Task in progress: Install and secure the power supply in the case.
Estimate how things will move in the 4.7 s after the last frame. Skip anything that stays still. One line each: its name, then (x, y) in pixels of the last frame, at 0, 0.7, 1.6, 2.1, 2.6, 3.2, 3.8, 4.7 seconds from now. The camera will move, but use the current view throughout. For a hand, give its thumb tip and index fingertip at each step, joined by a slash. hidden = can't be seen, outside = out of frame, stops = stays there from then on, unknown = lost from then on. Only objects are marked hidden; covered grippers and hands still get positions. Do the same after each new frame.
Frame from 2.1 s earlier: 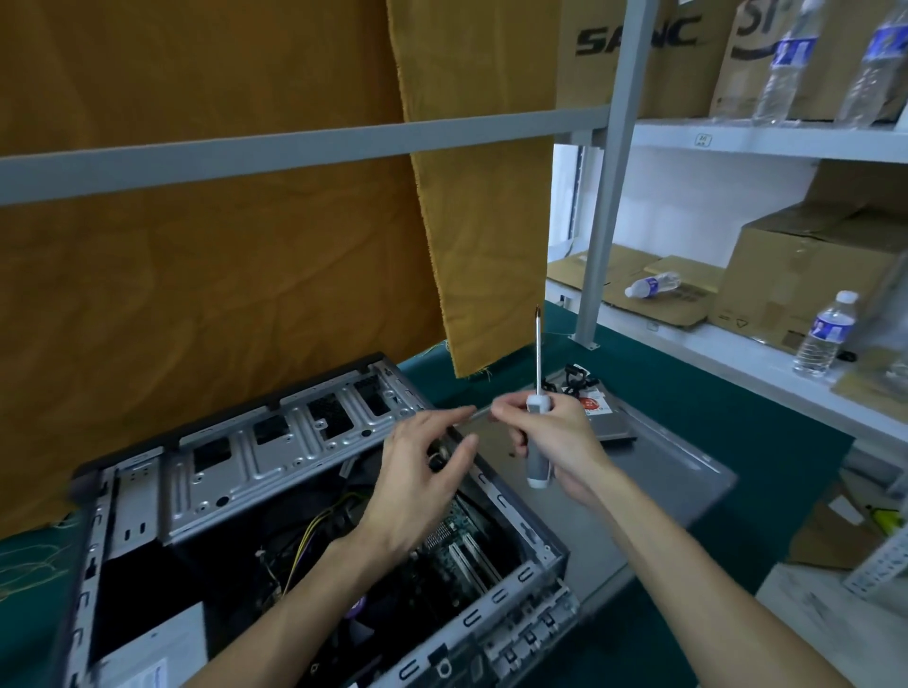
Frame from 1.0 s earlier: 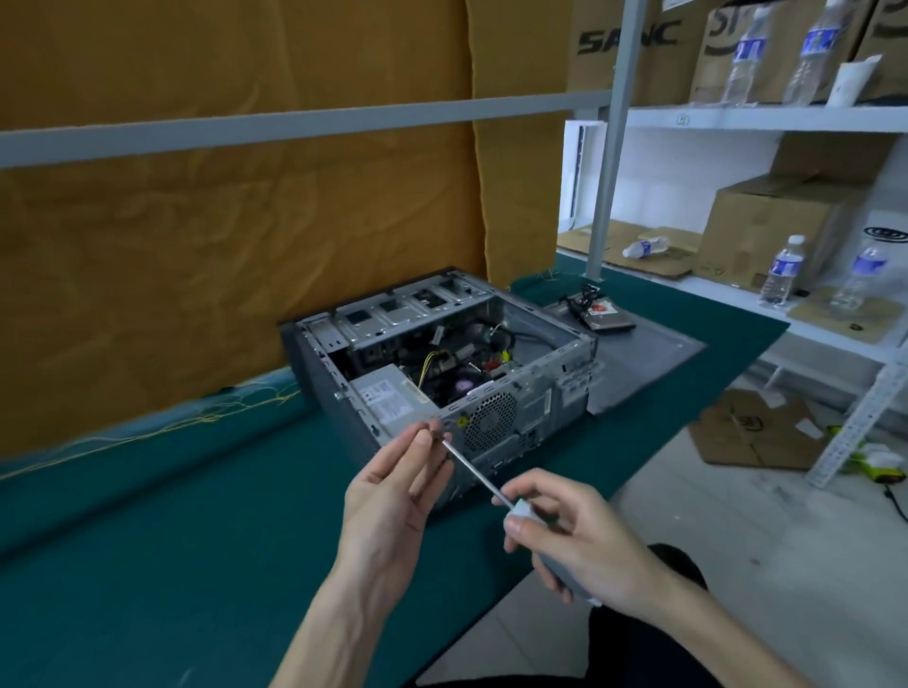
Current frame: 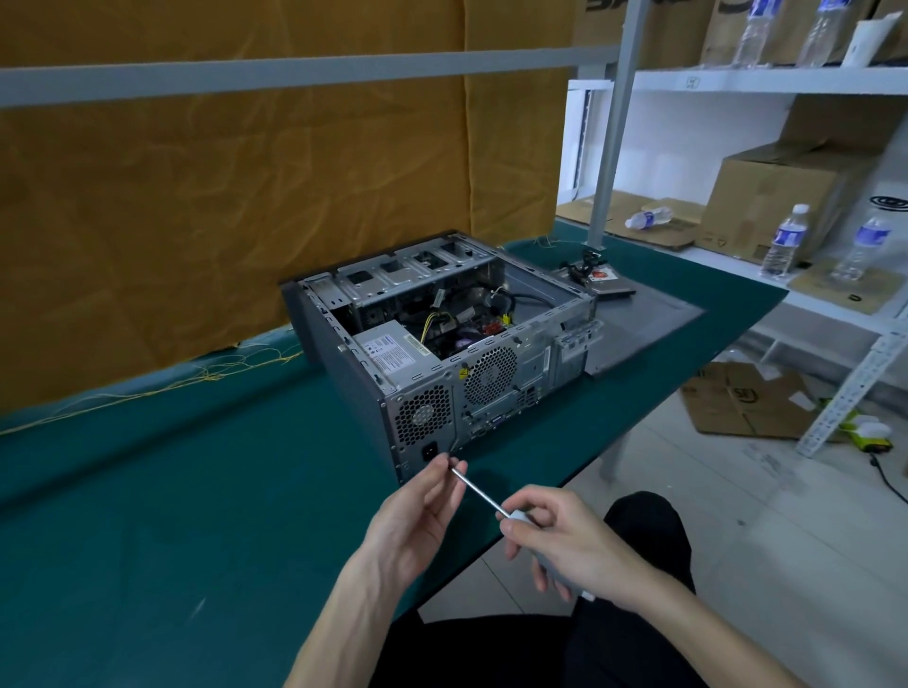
grey and white screwdriver: (521, 523) (510, 506) (512, 502) (518, 497) (520, 505) (515, 504) (512, 506) (508, 507)
left hand: (449, 464)/(457, 460) (469, 473)/(471, 463) (481, 487)/(492, 471) (484, 482)/(510, 451) (486, 480)/(515, 453) (485, 482)/(515, 454) (480, 488)/(504, 459) (475, 482)/(503, 453)
right hand: (502, 521)/(501, 523) (491, 496)/(492, 504) (495, 507)/(506, 519) (523, 494)/(521, 529) (526, 501)/(532, 521) (516, 490)/(514, 530) (504, 515)/(537, 522) (505, 489)/(517, 523)

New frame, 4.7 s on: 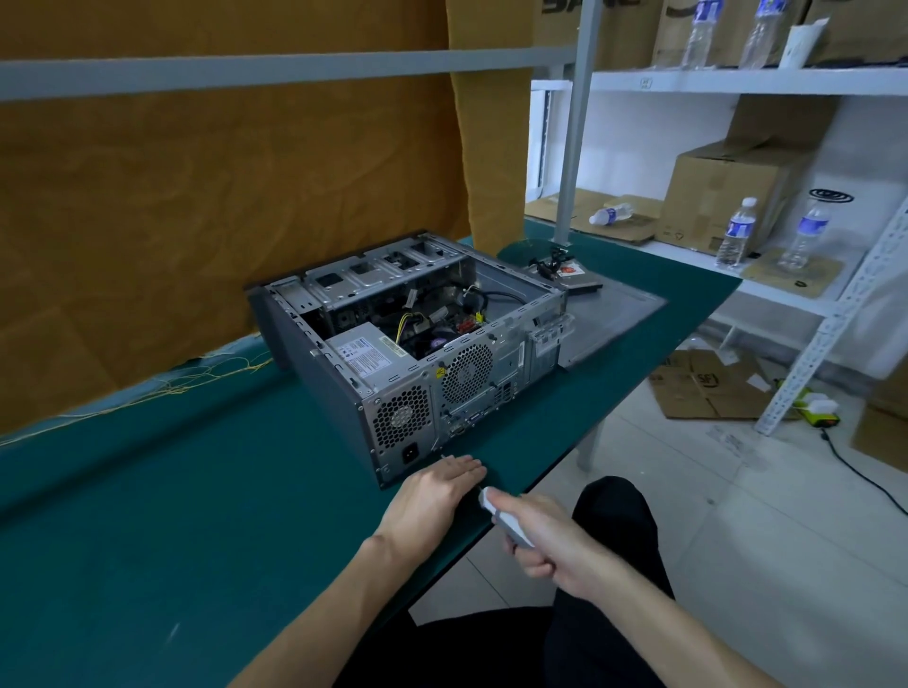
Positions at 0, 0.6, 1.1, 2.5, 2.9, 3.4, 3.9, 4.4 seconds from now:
grey and white screwdriver: (491, 502) (490, 501) (491, 500) (490, 489) (519, 486) (612, 300) (523, 294) (515, 281)
left hand: (457, 480)/(483, 449) (451, 481)/(479, 452) (446, 481)/(477, 457) (410, 390)/(401, 363) (418, 371)/(405, 374) (504, 264)/(501, 255) (490, 254)/(499, 256) (491, 255)/(501, 255)
right hand: (487, 485)/(500, 518) (486, 484)/(512, 511) (486, 483)/(500, 513) (473, 483)/(509, 510) (501, 483)/(538, 511) (606, 294)/(599, 312) (522, 295)/(515, 290) (504, 289)/(506, 291)

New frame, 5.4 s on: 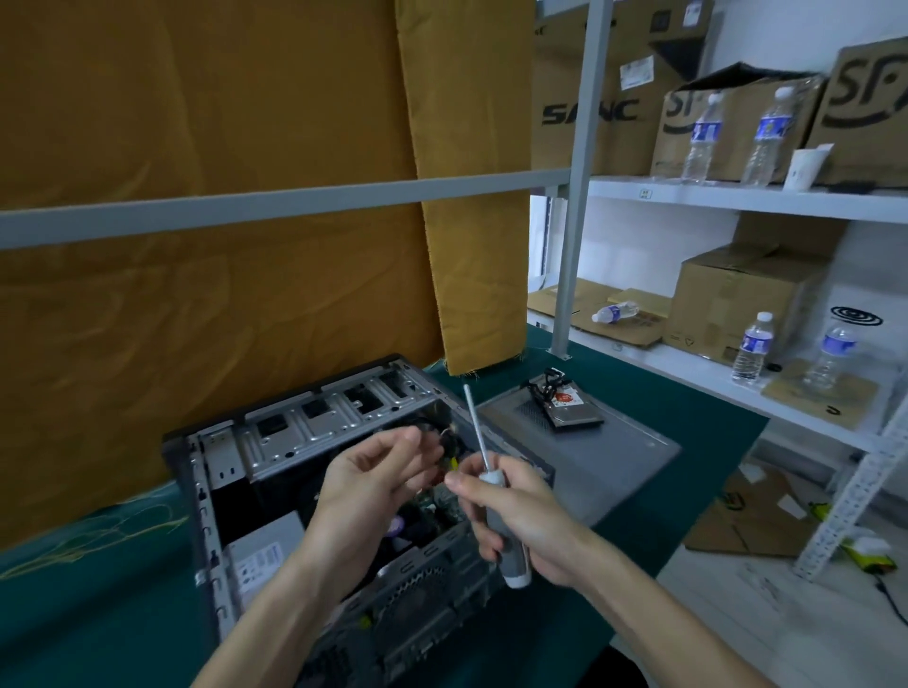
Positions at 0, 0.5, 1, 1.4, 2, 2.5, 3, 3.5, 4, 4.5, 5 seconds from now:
grey and white screwdriver: (494, 484) (434, 664) outside outside outside outside outside outside outside outside outside
small metal screw: (424, 433) (346, 542) outside outside outside outside outside outside outside stops
left hand: (414, 434)/(430, 436) (332, 524)/(359, 524) outside outside outside outside outside outside (304, 664)/(300, 599) stops
right hand: (443, 477)/(456, 482) (404, 632)/(395, 671) outside outside outside outside outside outside outside outside outside

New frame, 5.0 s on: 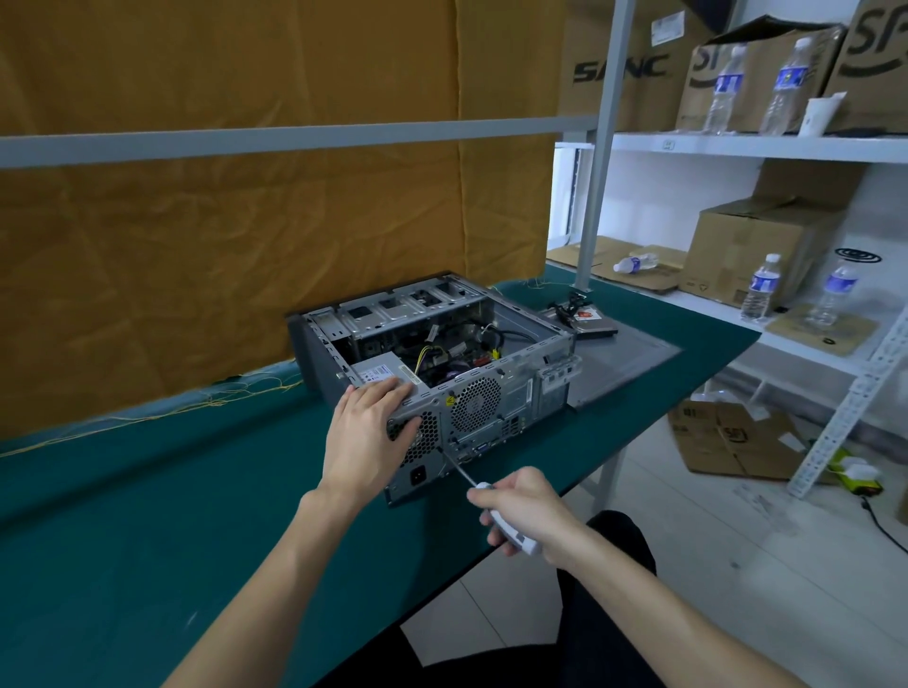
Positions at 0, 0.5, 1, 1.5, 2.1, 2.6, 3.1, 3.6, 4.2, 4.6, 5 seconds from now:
grey and white screwdriver: (487, 496) (484, 502) (485, 508) (488, 497) (489, 502) (488, 506) (564, 456) (610, 348) (550, 323) (520, 343) (537, 317)
left hand: (415, 418)/(408, 385) (415, 417)/(408, 387) (429, 452)/(405, 374) (429, 458)/(407, 385) (430, 459)/(408, 386) (431, 461)/(408, 387) (444, 434)/(417, 398) (513, 292)/(512, 288) (500, 280)/(496, 303) (500, 279)/(498, 299) (505, 273)/(506, 284)
right hand: (470, 494)/(484, 504) (475, 485)/(478, 515) (474, 487)/(477, 512) (469, 501)/(482, 501) (482, 478)/(475, 509) (475, 483)/(469, 511) (555, 437)/(542, 448) (598, 350)/(601, 355) (549, 328)/(549, 329) (512, 356)/(511, 351) (514, 313)/(513, 317)

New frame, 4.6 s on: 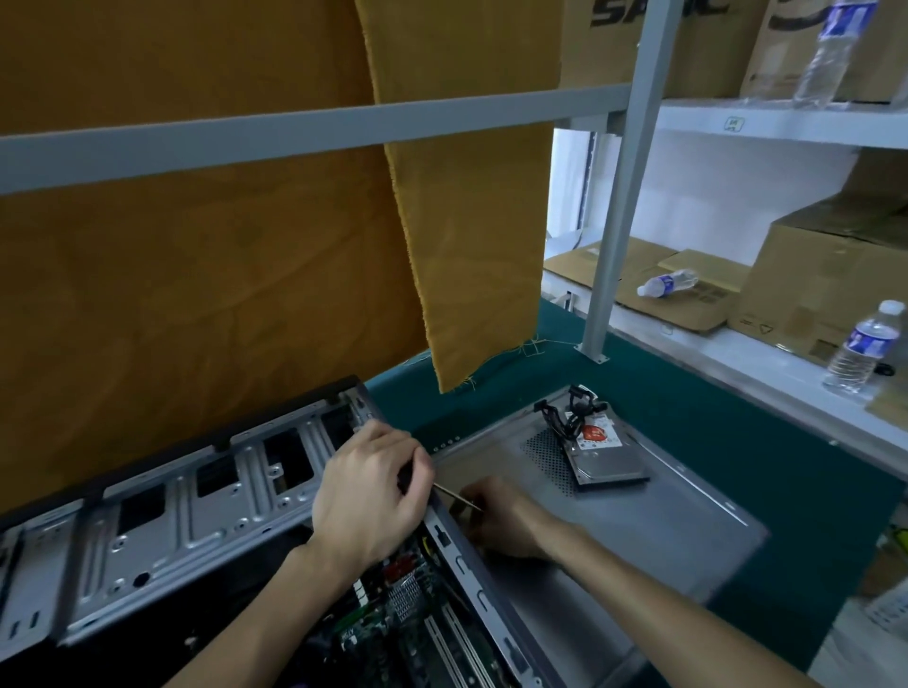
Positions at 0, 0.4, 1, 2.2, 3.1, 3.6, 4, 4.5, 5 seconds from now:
grey and white screwdriver: (477, 508) (502, 485) (495, 551) hidden outside outside outside outside outside
small metal screw: hidden hidden (404, 536) hidden outside outside outside outside outside
left hand: (419, 444)/(419, 477) (429, 436)/(435, 445) (383, 543)/(417, 525) unknown
right hand: (461, 534)/(458, 529) (460, 476)/(458, 483) (401, 542)/(427, 494) unknown

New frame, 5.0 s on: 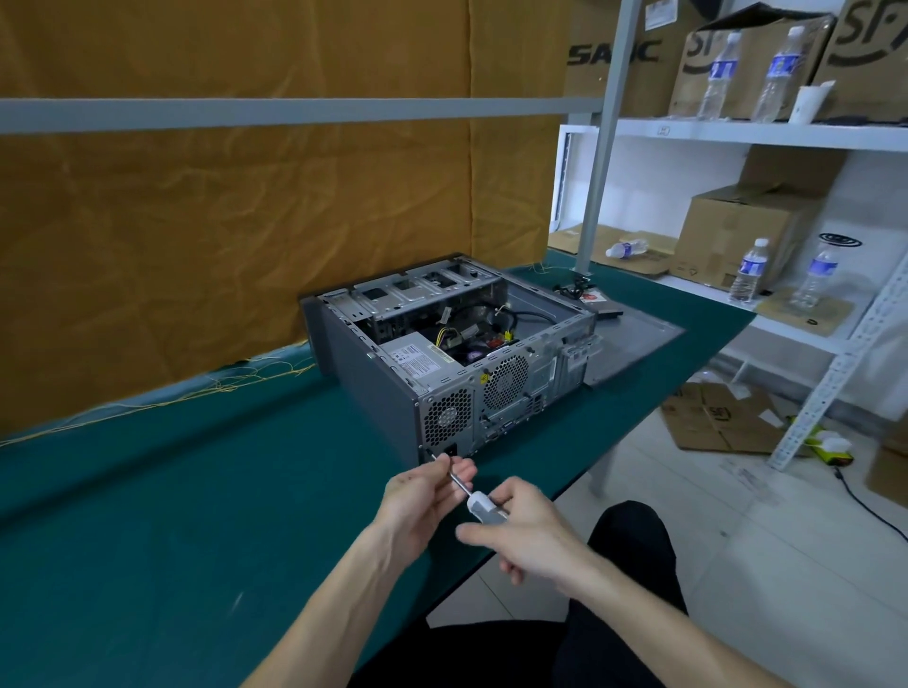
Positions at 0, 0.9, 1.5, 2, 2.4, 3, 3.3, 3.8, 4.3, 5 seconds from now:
grey and white screwdriver: (484, 508) (489, 503) (483, 501) (484, 505) (480, 511) (477, 512) (526, 490) (523, 483) (523, 480) (503, 508)
left hand: (450, 459)/(467, 465) (426, 457)/(384, 418) (425, 454)/(387, 418) (426, 455)/(389, 418) (425, 456)/(388, 419) (427, 453)/(392, 418) (453, 444)/(380, 392) (467, 434)/(379, 402) (468, 432)/(384, 400) (434, 453)/(391, 418)
right hand: (461, 520)/(483, 516) (475, 507)/(496, 505) (470, 501)/(480, 504) (467, 508)/(489, 494) (465, 493)/(470, 506) (463, 490)/(461, 514) (509, 483)/(512, 489) (507, 478)/(512, 480) (507, 479)/(514, 481) (489, 484)/(481, 510)

